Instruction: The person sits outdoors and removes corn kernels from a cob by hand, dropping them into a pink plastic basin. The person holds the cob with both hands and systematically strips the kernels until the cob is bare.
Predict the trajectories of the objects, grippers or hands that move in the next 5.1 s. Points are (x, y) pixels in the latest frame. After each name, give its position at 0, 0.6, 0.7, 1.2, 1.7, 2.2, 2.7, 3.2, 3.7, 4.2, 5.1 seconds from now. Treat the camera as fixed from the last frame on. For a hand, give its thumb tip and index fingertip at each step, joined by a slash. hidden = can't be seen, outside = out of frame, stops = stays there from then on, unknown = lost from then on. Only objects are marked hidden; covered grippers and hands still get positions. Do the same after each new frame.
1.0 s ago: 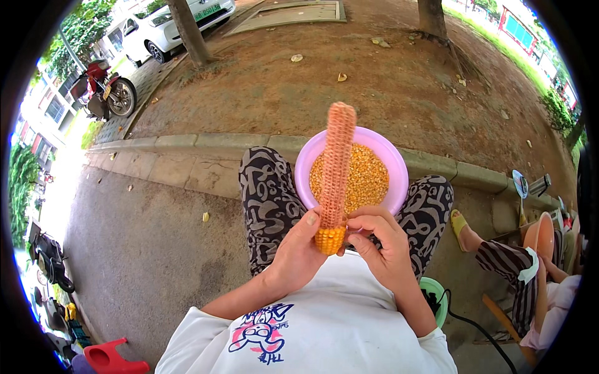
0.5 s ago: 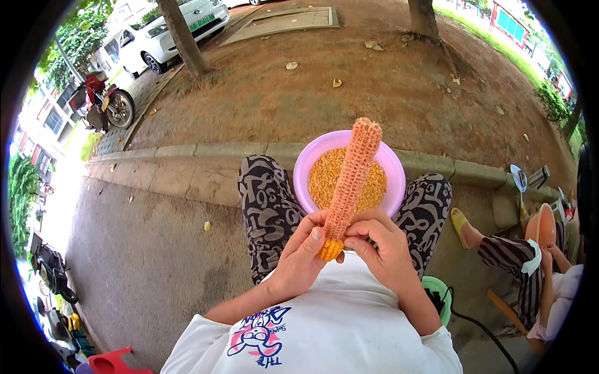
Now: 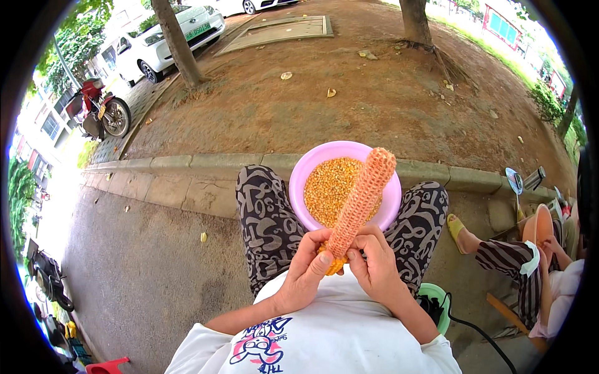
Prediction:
mostly stripped corn cob: (358, 209) (355, 216) (354, 218) (334, 209) (325, 199) (350, 209) (349, 202) (351, 200) (325, 194) (328, 193) (324, 195)
left hand: (324, 253)/(335, 235) (321, 255)/(329, 238) (320, 254)/(330, 239) (313, 248)/(316, 231) (316, 243)/(328, 224) (327, 247)/(340, 237) (321, 239)/(335, 227) (324, 240)/(334, 225) (316, 234)/(333, 225) (318, 237)/(330, 217) (314, 229)/(325, 218)
right hand: (350, 252)/(352, 245) (344, 259)/(345, 248) (344, 260)/(345, 249) (357, 257)/(360, 249) (351, 249)/(349, 234) (351, 258)/(354, 249) (345, 256)/(351, 247) (345, 247)/(351, 240) (371, 206)/(374, 192) (342, 246)/(346, 237) (365, 217)/(365, 206)

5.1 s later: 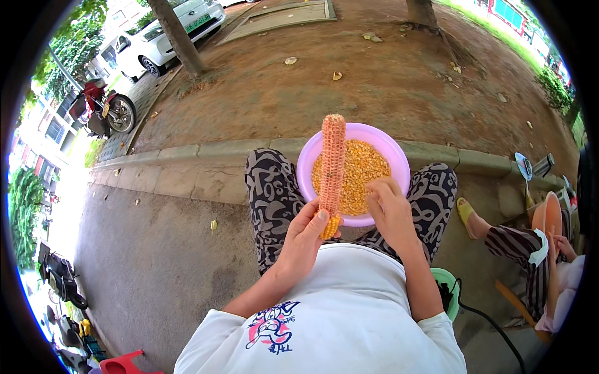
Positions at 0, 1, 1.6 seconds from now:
mostly stripped corn cob: (331, 176) (274, 192) (277, 196)
left hand: (322, 210)/(333, 199) (267, 216)/(258, 199) (268, 219)/(263, 200)
right hand: (374, 198)/(374, 186) (390, 249)/(387, 244) (413, 272)/(412, 267)

